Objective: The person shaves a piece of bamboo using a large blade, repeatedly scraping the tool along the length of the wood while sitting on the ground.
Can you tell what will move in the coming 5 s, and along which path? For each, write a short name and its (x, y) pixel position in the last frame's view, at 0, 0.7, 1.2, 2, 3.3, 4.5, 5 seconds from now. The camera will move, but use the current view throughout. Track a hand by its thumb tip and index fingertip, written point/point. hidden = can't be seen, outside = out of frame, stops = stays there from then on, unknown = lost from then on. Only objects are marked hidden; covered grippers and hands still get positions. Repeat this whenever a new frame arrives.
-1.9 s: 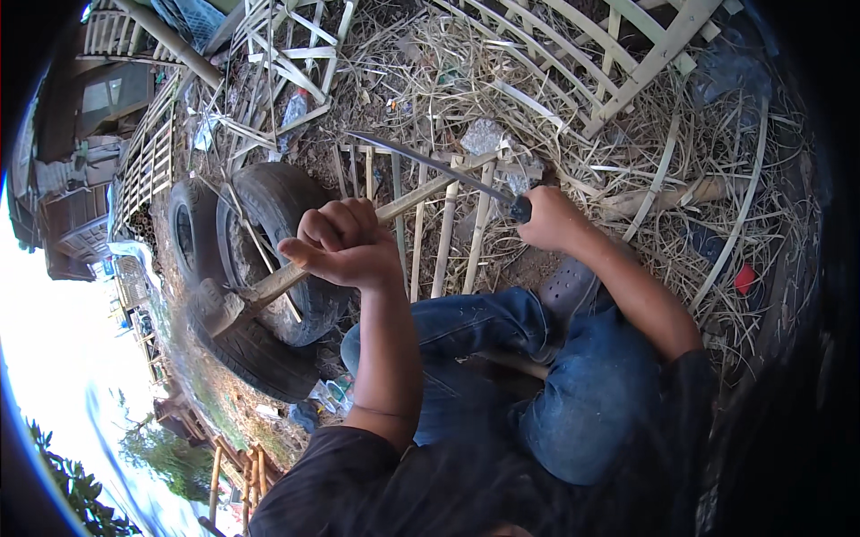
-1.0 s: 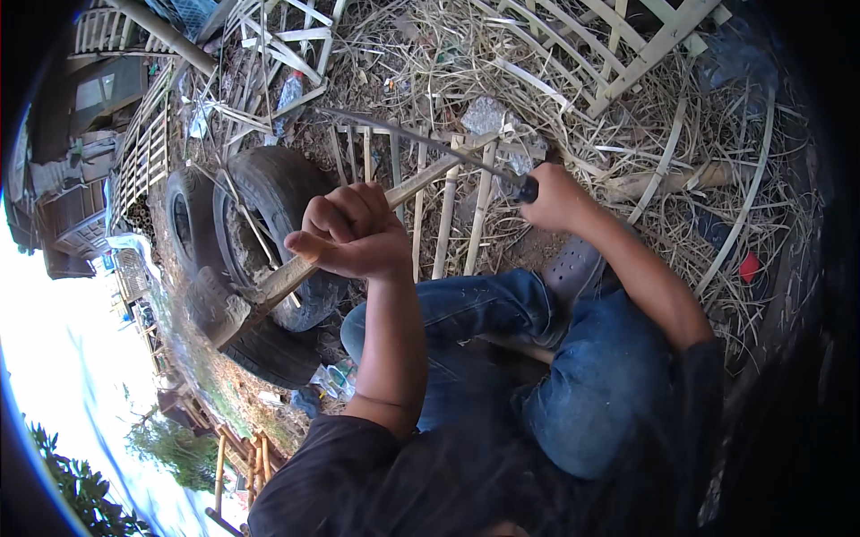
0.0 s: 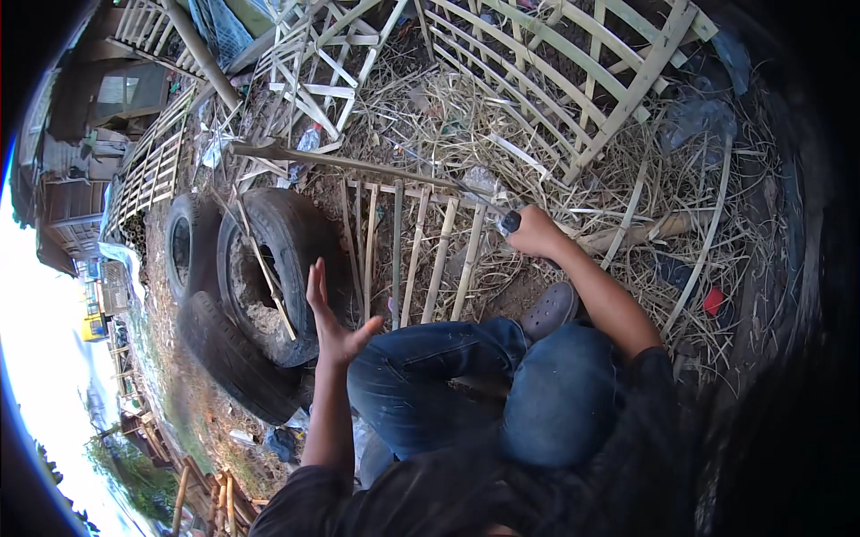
machete with dark handle: (470, 197) (478, 195) (472, 197) (454, 187) (478, 171) (463, 179) (494, 163)
long flat bamboo strip: (370, 166) (383, 153) (351, 174) (344, 143) (367, 139) (325, 164) (384, 281)
left hand: (385, 321)/(312, 266) (381, 379)/(346, 351) (380, 380)/(345, 353) (374, 380)/(341, 354) (376, 376)/(344, 349) (376, 376)/(345, 350) (382, 412)/(292, 383)
right hand: (515, 236)/(520, 236) (514, 236)/(517, 236) (503, 234)/(512, 231) (494, 234)/(503, 234) (525, 230)/(528, 227) (519, 234)/(521, 229) (631, 244)/(641, 224)

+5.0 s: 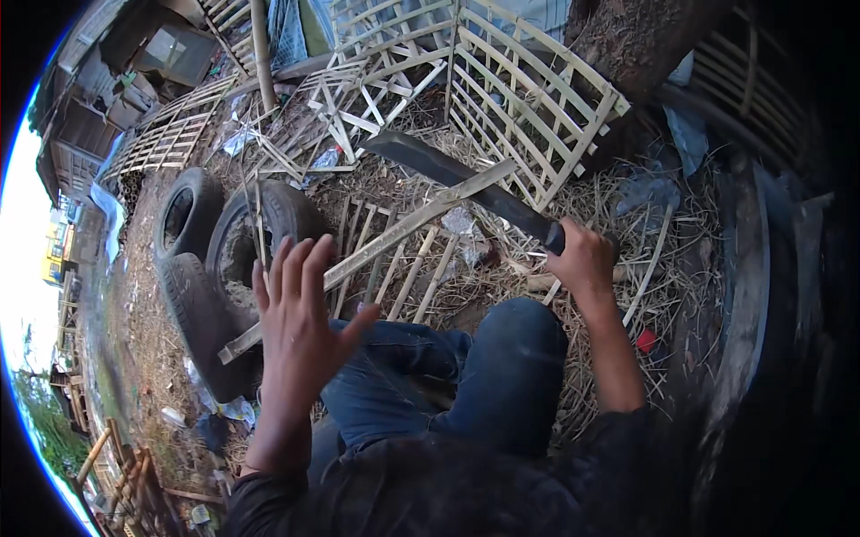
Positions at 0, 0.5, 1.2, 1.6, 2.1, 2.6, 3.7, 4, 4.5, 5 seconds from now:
machete with dark handle: (468, 184) (512, 202) (573, 257) (541, 283) (583, 262) (582, 268) (606, 245) (589, 248) (599, 232) (608, 208)
long flat bamboo strip: (376, 248) (454, 266) (516, 340) (513, 351) (510, 356) (529, 377) (527, 299) (537, 358) (525, 363) (517, 359)
left hand: (368, 300)/(326, 243) (393, 351)/(364, 354) (456, 401)/(440, 394) (455, 407)/(447, 415) (442, 405)/(428, 414) (470, 426)/(450, 420) (476, 412)/(446, 389) (473, 432)/(451, 413) (463, 440)/(441, 424) (466, 435)/(448, 423)
right hand: (555, 249)/(563, 235) (597, 290)/(609, 276) (637, 343)/(645, 335) (620, 356)/(629, 343) (629, 363)/(640, 355) (640, 356)/(654, 346) (615, 365)/(620, 366) (630, 352)/(642, 341) (604, 327)/(612, 323) (602, 319)/(608, 317)

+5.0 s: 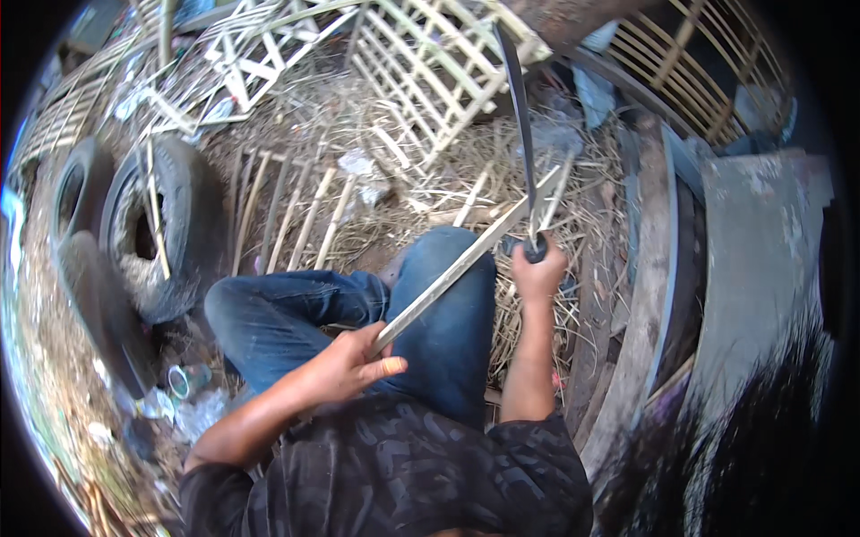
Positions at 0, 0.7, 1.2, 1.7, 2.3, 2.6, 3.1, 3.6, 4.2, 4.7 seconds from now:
machete with dark handle: (525, 141) (356, 177) (360, 188) (363, 183) (365, 180) (357, 183) (367, 186) (353, 180) (333, 163) (360, 181)
long flat bamboo strip: (446, 279) (279, 160) (289, 138) (314, 136) (314, 145) (312, 152) (325, 149) (314, 151) stops
left hand: (407, 365)/(383, 358) (249, 122)/(290, 147) (300, 135)/(300, 122) (337, 115)/(321, 138) (323, 114)/(315, 141) (313, 121)/(310, 147) (322, 126)/(316, 147) (306, 125)/(306, 147) (299, 121)/(303, 142) (295, 120)/(300, 139)
right hand: (520, 244)/(526, 242) (374, 198)/(380, 201) (382, 207)/(385, 210) (383, 205)/(385, 205) (389, 210)/(393, 211) (398, 219)/(399, 220) (399, 218)/(402, 219) (394, 216)/(398, 217) (377, 203)/(375, 200) (392, 214)/(394, 214)

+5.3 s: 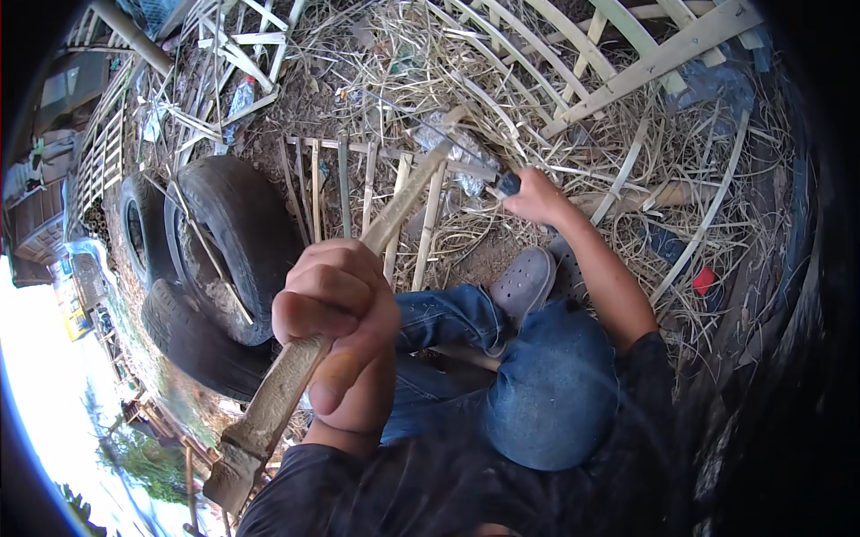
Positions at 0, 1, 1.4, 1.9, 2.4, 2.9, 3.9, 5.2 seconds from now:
machete with dark handle: (457, 148) (430, 142) (428, 132) (404, 128) (512, 148) (541, 198) (567, 193) hidden
long flat bamboo strip: (365, 250) (312, 177) (301, 126) (325, 164) (367, 119) (370, 117) (371, 127) (589, 445)
left hand: (324, 430)/(339, 318) (347, 404)/(295, 336) (362, 388)/(303, 334) unknown
right hand: (509, 201)/(515, 201) (493, 195)/(499, 195) (487, 172)/(494, 169) (467, 176)/(475, 169) (542, 208)/(547, 203) (594, 287)/(596, 277) (605, 296)/(610, 290) (631, 422)/(661, 424)

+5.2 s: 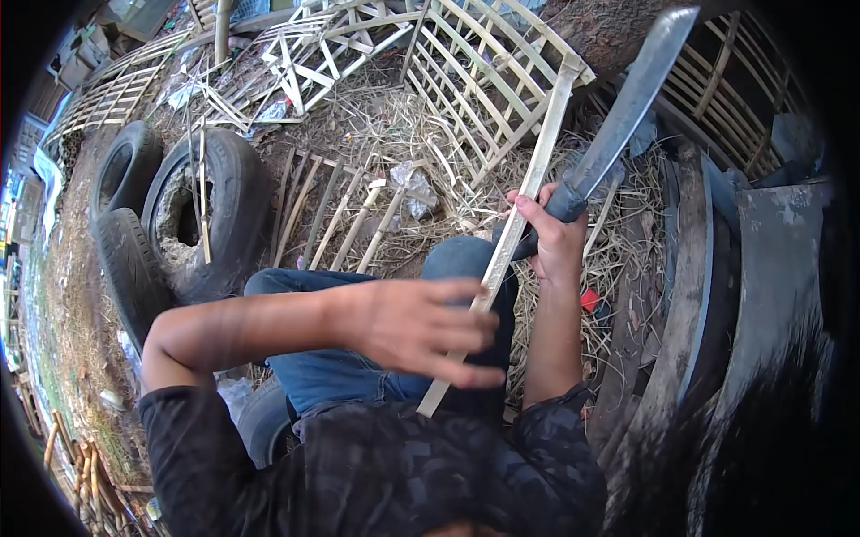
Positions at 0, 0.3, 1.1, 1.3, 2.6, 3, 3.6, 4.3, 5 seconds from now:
machete with dark handle: (614, 137) (638, 150) (654, 149) (576, 217) (578, 146) (468, 224) (507, 190) (442, 235) (578, 168)
long flat bamboo strip: (507, 248) (510, 229) (503, 235) (493, 236) (486, 262) (491, 262) (482, 269) (493, 267) (489, 275)
left hand: (452, 366)/(502, 361) (458, 307)/(457, 265) (448, 281)/(426, 321) (437, 297)/(411, 327) (432, 329)/(406, 355) (423, 311)/(400, 345) (423, 317)/(400, 354) (444, 319)/(417, 350) (431, 326)/(404, 354)
right hand: (520, 198)/(539, 205) (523, 197)/(544, 202) (541, 204)/(553, 221) (560, 235)/(569, 240) (603, 259)/(611, 260) (552, 282)/(561, 270) (583, 253)/(587, 240) (539, 290)/(548, 277) (612, 269)/(620, 266)

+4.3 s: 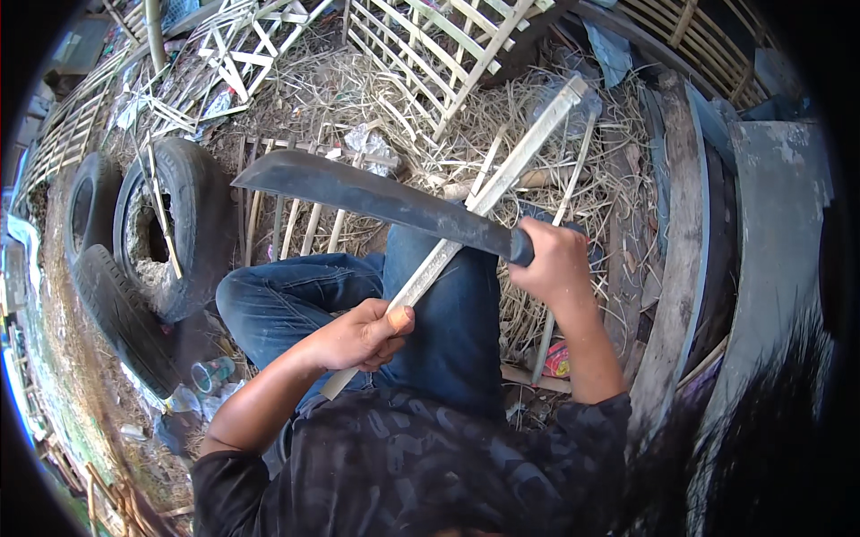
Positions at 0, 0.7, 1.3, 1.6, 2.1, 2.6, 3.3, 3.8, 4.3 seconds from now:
machete with dark handle: (400, 204) (549, 107) (536, 118) (443, 155) (521, 105) (400, 96) (356, 142) stops
long flat bamboo strip: (454, 242) (454, 251) (448, 253) (459, 246) (438, 247) (270, 171) (308, 107) (311, 101) (321, 109)
left hand: (410, 305)/(388, 340) (396, 316)/(376, 346) (399, 322)/(384, 345) (394, 321)/(380, 350) (373, 319)/(388, 324) (185, 168)/(263, 164) (319, 96)/(305, 120) (332, 87)/(311, 116) (346, 96)/(318, 123)
right hand: (520, 251)/(528, 236) (601, 218)/(610, 214) (596, 194)/(605, 193) (554, 210)/(563, 203) (588, 189)/(596, 180) (453, 154)/(458, 154) (398, 176)/(403, 176) (411, 173)/(415, 175) (408, 173)/(411, 173)

